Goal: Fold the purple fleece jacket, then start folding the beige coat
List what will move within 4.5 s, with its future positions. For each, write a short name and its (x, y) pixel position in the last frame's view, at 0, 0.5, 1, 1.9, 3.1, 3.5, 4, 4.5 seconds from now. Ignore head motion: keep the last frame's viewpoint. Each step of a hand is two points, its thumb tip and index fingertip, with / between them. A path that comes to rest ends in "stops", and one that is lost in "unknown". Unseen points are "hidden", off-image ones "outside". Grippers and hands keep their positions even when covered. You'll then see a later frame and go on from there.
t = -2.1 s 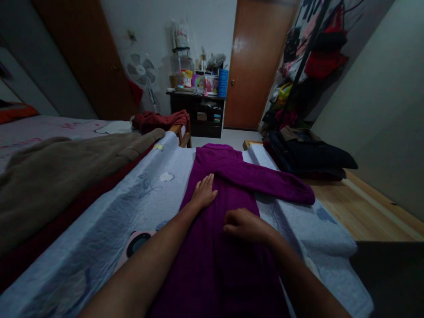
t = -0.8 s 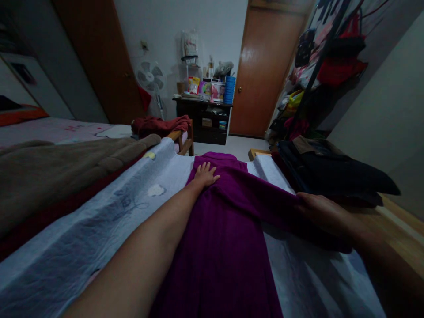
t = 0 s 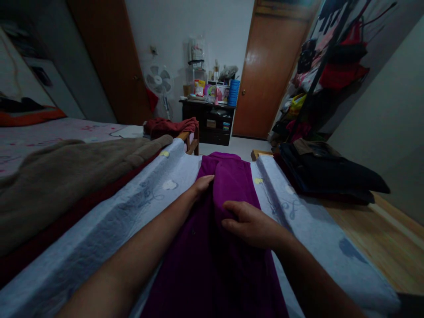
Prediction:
purple fleece jacket: (223, 230) (219, 248) (219, 256) (217, 259) (219, 258) (223, 254) (224, 235) (224, 226)
left hand: (220, 176)/(223, 180) (214, 214)/(216, 204) (203, 252)/(210, 232) (197, 270)/(208, 252) (181, 296)/(190, 274) (202, 225)/(207, 218) (227, 176)/(232, 172) (213, 176)/(211, 171)
right hand: (225, 224)/(224, 223) (199, 274)/(190, 259) (219, 298)/(199, 286) (218, 276)/(211, 261) (234, 245)/(230, 230) (244, 203)/(241, 197) (239, 191)/(236, 186) (239, 194)/(235, 189)

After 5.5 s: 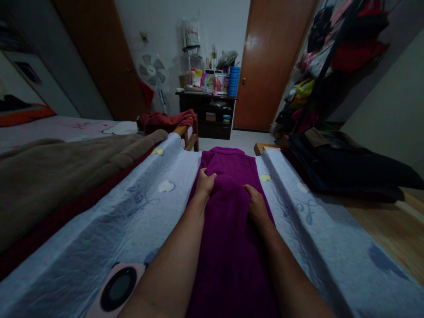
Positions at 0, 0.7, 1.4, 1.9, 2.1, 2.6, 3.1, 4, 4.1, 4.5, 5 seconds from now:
left hand: (215, 174)/(208, 168) (222, 177)/(218, 171) (222, 177)/(216, 169) (217, 170)/(213, 160) (229, 177)/(228, 171) (226, 175)/(229, 174) (230, 182)/(228, 175) stops
right hand: (239, 193)/(236, 190) (241, 192)/(239, 193) (240, 192)/(237, 194) (240, 193)/(238, 192) (241, 194)/(238, 191) (244, 194)/(241, 192) (245, 194)/(241, 191) (244, 190)/(241, 186) (245, 192)/(242, 189) (240, 190)/(238, 175) (235, 198)/(238, 183)

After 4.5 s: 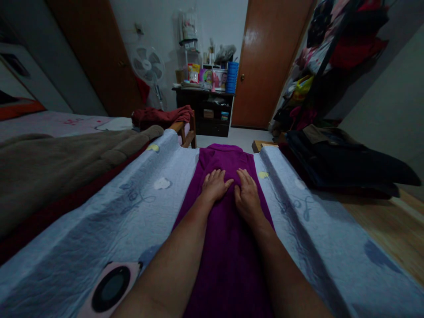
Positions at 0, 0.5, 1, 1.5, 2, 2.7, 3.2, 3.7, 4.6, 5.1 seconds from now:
left hand: (232, 180)/(226, 172) (230, 179)/(228, 170) (232, 181)/(228, 172) (227, 178)/(227, 171) (218, 175)/(212, 167) (211, 172)/(213, 162) (219, 174)/(219, 169) (222, 175)/(217, 168) (220, 169)/(218, 161) (217, 159)/(217, 154)
right hand: (238, 187)/(235, 172) (232, 195)/(235, 180) (235, 192)/(237, 173) (232, 196)/(236, 173) (225, 201)/(224, 183) (219, 200)/(221, 184) stops

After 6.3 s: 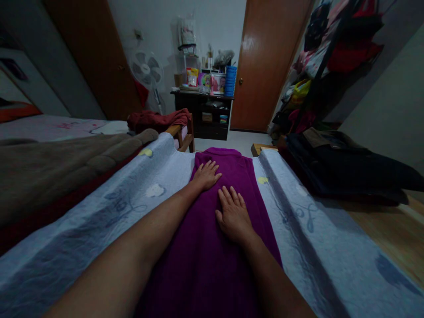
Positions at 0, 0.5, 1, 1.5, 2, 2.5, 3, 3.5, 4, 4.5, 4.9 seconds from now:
left hand: (221, 175)/(219, 167) (204, 163)/(204, 155) (203, 168)/(205, 167) (202, 162)/(198, 159) (195, 160)/(193, 160) (218, 171)/(211, 162) (221, 167)/(213, 159) (220, 171)/(216, 164) (220, 169)/(209, 160) (218, 178)/(216, 168) (213, 221)/(212, 201)

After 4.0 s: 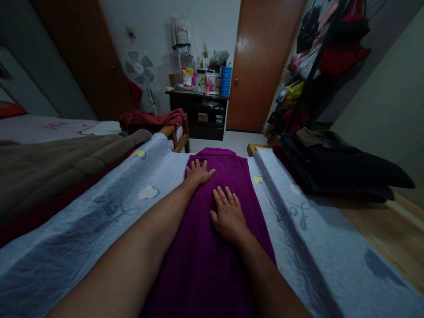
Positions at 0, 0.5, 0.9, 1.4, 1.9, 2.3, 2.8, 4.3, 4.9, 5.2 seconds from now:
left hand: (215, 169)/(205, 161) (213, 179)/(211, 169) (207, 222)/(206, 202) (210, 231)/(207, 207) (208, 232)/(206, 208) unknown
right hand: (211, 211)/(214, 191) (211, 212)/(214, 191) (216, 214)/(214, 191) (216, 213)/(215, 191) (212, 231)/(214, 208) (212, 255)/(215, 226) (211, 295)/(218, 249) unknown

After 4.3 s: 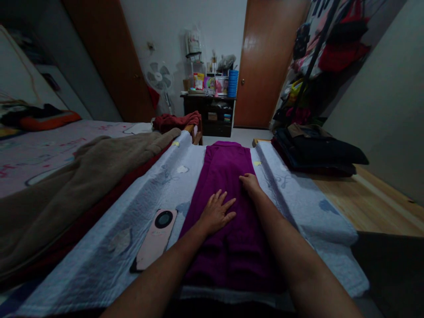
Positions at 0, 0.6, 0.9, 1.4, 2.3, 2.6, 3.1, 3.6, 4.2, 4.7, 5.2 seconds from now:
left hand: (235, 214)/(235, 199) (235, 215)/(235, 202) (231, 209)/(226, 194) (232, 213)/(226, 196) (224, 213)/(226, 197) (229, 215)/(227, 197) (231, 218)/(222, 194) (231, 219)/(223, 195) (231, 218)/(223, 195) (222, 204)/(222, 193) (226, 196)/(225, 185)

